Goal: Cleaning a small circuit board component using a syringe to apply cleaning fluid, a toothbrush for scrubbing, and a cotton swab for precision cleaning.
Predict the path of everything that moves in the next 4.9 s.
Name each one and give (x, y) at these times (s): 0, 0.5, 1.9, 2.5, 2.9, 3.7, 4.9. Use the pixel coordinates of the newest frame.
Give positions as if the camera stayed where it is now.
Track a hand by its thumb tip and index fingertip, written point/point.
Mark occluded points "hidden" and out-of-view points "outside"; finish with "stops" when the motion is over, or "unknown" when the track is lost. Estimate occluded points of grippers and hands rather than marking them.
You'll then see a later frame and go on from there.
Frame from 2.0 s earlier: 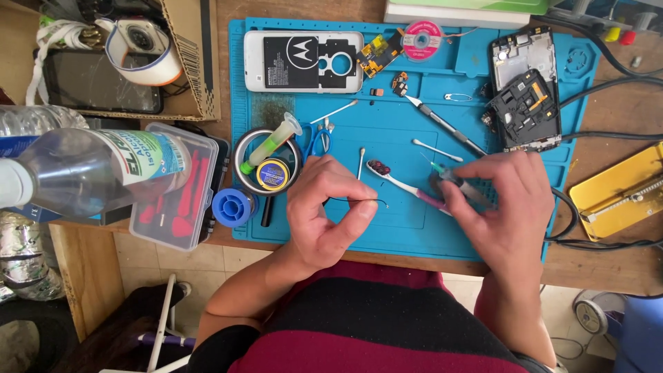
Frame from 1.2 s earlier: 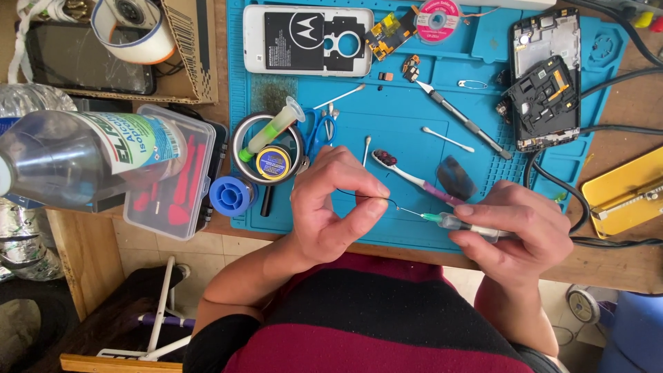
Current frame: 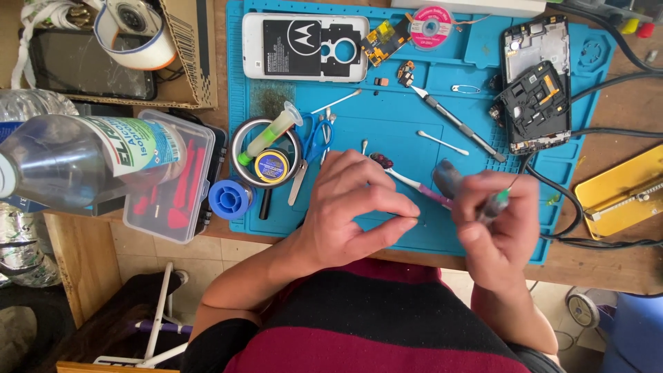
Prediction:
thin black antenna cable: (392, 206) (420, 214) (414, 225) (393, 203) (359, 185) (362, 188) (352, 184)
clear syringe with green needle hub: (493, 207) (460, 215) (476, 229) (470, 220) (436, 214) (439, 219) (438, 207)
left hand: (416, 215)/(415, 212) (416, 212)/(416, 208) (417, 226)/(400, 230) (399, 205)/(400, 210) (371, 186)/(379, 189) (370, 190)/(377, 192) (363, 185)/(372, 190)
right hand: (468, 225)/(477, 188) (419, 221)/(429, 219) (426, 228)/(433, 219) (431, 219)/(437, 206) (420, 224)/(419, 196) (427, 224)/(439, 208) (423, 213)/(435, 197)

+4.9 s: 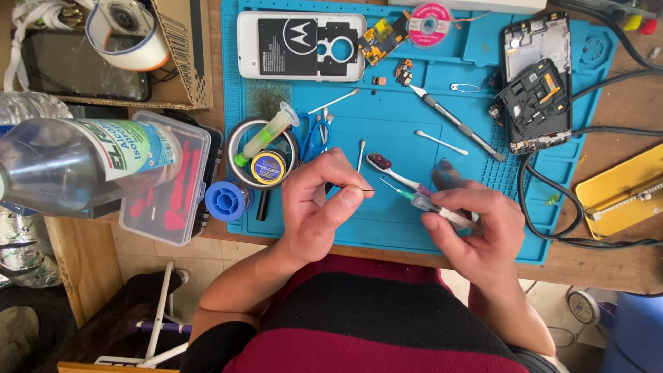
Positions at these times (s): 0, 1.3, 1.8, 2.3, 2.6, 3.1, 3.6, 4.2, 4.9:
clear syringe with green needle hub: (437, 209) (412, 221) stops
purple and white toothbrush: (418, 188) (447, 205) (444, 192) (438, 200) (436, 205) (438, 200) (435, 206) (471, 188) (449, 226)
left hand: (361, 189)/(370, 193) (359, 191)/(371, 190) (366, 193)/(378, 194) (365, 191)/(371, 194) (367, 192)/(374, 194) (366, 193)/(374, 197) (365, 194)/(373, 196) (369, 193)/(378, 203) (347, 186)/(368, 187)
right hand: (422, 216)/(434, 200) (429, 211)/(458, 197) (449, 199)/(456, 186) (443, 203)/(447, 193) (438, 208)/(445, 199) (442, 202)/(447, 192) (437, 204)/(444, 198) (469, 193)/(480, 181) (410, 231)/(421, 212)

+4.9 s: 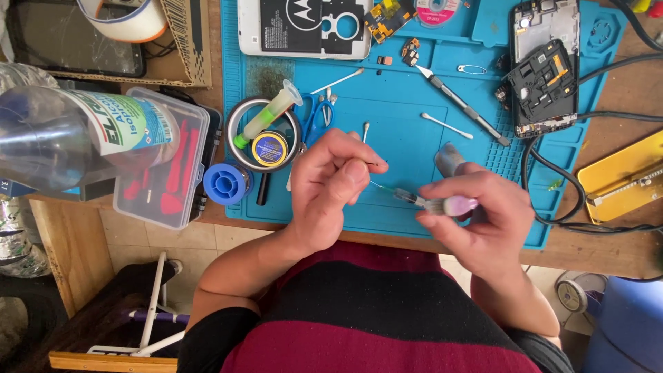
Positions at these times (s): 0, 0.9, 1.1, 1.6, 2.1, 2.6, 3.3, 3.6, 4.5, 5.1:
thin black antenna cable: (357, 162) (374, 201) (379, 207) (378, 205) (376, 203) (374, 202) (378, 205) (381, 206) (375, 194) (327, 156)
purple and white toothbrush: (460, 206) (416, 229) (424, 225) (465, 224) (451, 221) (466, 227) (461, 221) (463, 219) (444, 218) (440, 183)
left hand: (358, 163)/(377, 166) (367, 193)/(386, 207) (363, 198)/(383, 210) (413, 203)/(411, 194) (418, 205)/(407, 197) (419, 203)/(411, 197) (417, 198)/(415, 193) (416, 199)/(412, 196) (410, 198)/(403, 200) (367, 170)/(368, 170)
right hand: (419, 212)/(430, 194) (383, 241)/(390, 214) (388, 216)/(399, 213) (421, 216)/(429, 206) (427, 211)/(428, 201) (423, 211)/(433, 199) (425, 212)/(431, 202) (427, 200)/(432, 203) (427, 214)/(424, 203) (442, 188)/(437, 181)

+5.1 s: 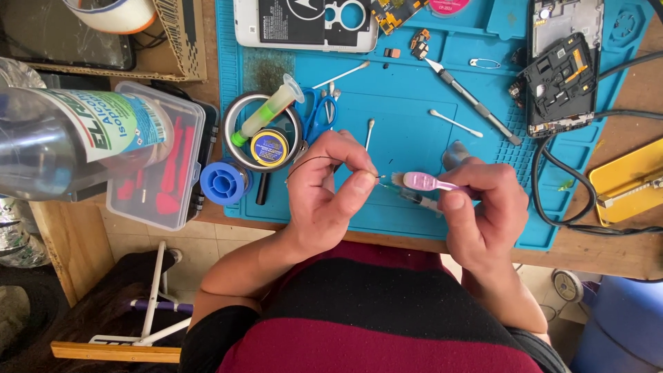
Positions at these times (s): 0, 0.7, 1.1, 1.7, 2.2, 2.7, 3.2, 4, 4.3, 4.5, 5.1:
thin black antenna cable: (329, 159) (341, 186) (338, 188) (338, 183) (339, 183) (343, 185) (342, 190) (342, 194) (341, 195) (341, 195) (335, 190)
purple and white toothbrush: (448, 185) (443, 190) (441, 197) (434, 211) (440, 209) (441, 211) (433, 224) (447, 216) (441, 224) (435, 224) (442, 193)
left hand: (372, 174)/(372, 173) (378, 189)/(380, 182) (373, 195)/(376, 188) (373, 197)/(376, 192) (373, 197)/(378, 192) (377, 202)/(380, 199) (375, 210)/(379, 203) (374, 213)/(379, 208) (375, 215)/(378, 208) (375, 216)/(378, 208) (368, 203)/(370, 202)
right hand: (450, 191)/(444, 183) (448, 195)/(440, 186) (442, 201)/(435, 189) (428, 215)/(426, 196) (432, 214)/(428, 193) (432, 216)/(429, 196) (422, 227)/(418, 206) (438, 222)/(434, 198) (432, 231)/(426, 204) (422, 231)/(419, 207) (421, 203)/(424, 190)

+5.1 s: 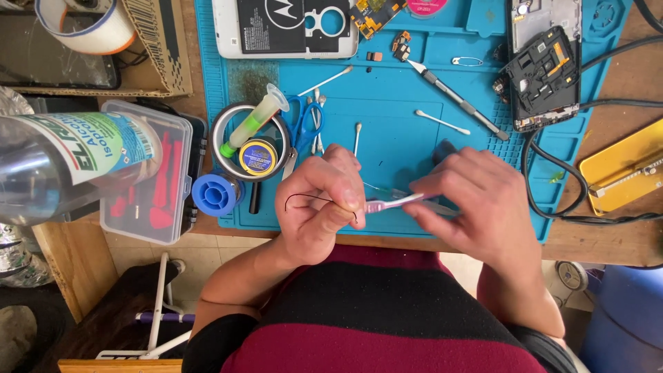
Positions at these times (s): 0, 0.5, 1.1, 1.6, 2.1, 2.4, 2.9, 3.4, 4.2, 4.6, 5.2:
thin black antenna cable: (319, 198) (321, 209) (327, 202) (329, 206) (329, 205) (377, 202) (365, 214) (360, 213) (391, 209) (403, 209) (375, 195)
white cotton swab: (443, 122) (442, 120) (428, 182) (393, 230) (394, 229) (440, 204) (419, 214) (402, 239) (437, 190) (443, 174) (433, 173)
left hand: (352, 209)/(355, 208) (350, 219)/(354, 216) (354, 215)/(361, 213) (357, 219)/(362, 215) (359, 218)/(364, 213) (381, 202)/(376, 202) (384, 174)/(372, 182) (381, 173)/(370, 177) (384, 181)/(375, 194) (390, 194)/(381, 204) (371, 193)/(375, 210)
right hand: (407, 205)/(411, 191) (454, 119)/(472, 129) (430, 170)/(438, 181) (398, 236)/(406, 216) (402, 236)/(408, 213) (447, 214)/(450, 209) (435, 222)/(446, 203) (416, 242)/(424, 233) (418, 230)/(421, 209) (429, 214)/(428, 201) (440, 201)/(427, 191)

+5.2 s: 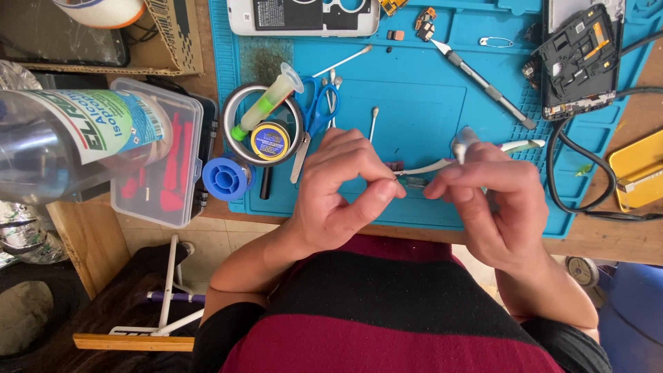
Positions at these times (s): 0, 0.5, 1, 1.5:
white cotton swab: (461, 157) (415, 184) (419, 183) (421, 168)
right hand: (465, 189)/(450, 178) (424, 196)/(416, 187) (428, 192)/(419, 191) (426, 180)/(430, 165)

